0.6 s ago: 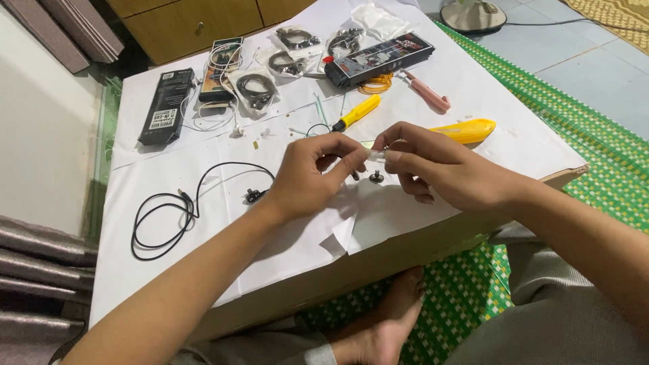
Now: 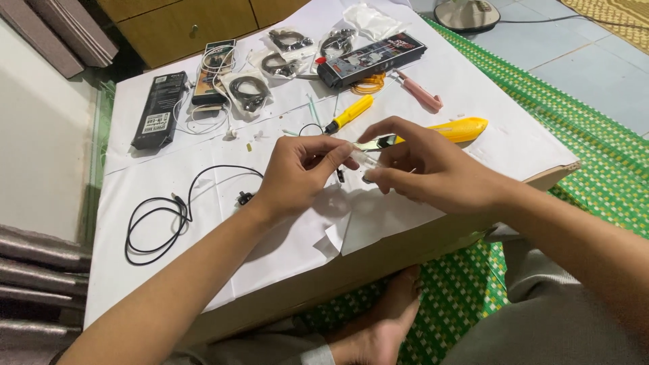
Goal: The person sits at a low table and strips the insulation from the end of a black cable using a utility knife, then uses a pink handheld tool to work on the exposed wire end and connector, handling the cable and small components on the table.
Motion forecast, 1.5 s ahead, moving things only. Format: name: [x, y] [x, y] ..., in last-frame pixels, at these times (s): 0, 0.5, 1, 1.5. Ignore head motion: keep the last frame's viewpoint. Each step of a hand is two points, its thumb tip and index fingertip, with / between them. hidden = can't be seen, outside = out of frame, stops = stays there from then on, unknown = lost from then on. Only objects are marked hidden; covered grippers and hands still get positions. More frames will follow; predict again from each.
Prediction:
small clear glue tube: [365, 159] [380, 143] [422, 144] [440, 142]
black cable with connector end: [340, 175] [346, 174] [343, 165] [359, 168]
left hand: [347, 153]/[358, 153] [354, 161]/[364, 144] [338, 174]/[346, 155] [346, 168]/[354, 140]
right hand: [375, 177]/[359, 146] [373, 162]/[363, 138] [413, 154]/[407, 123] [432, 149]/[427, 119]

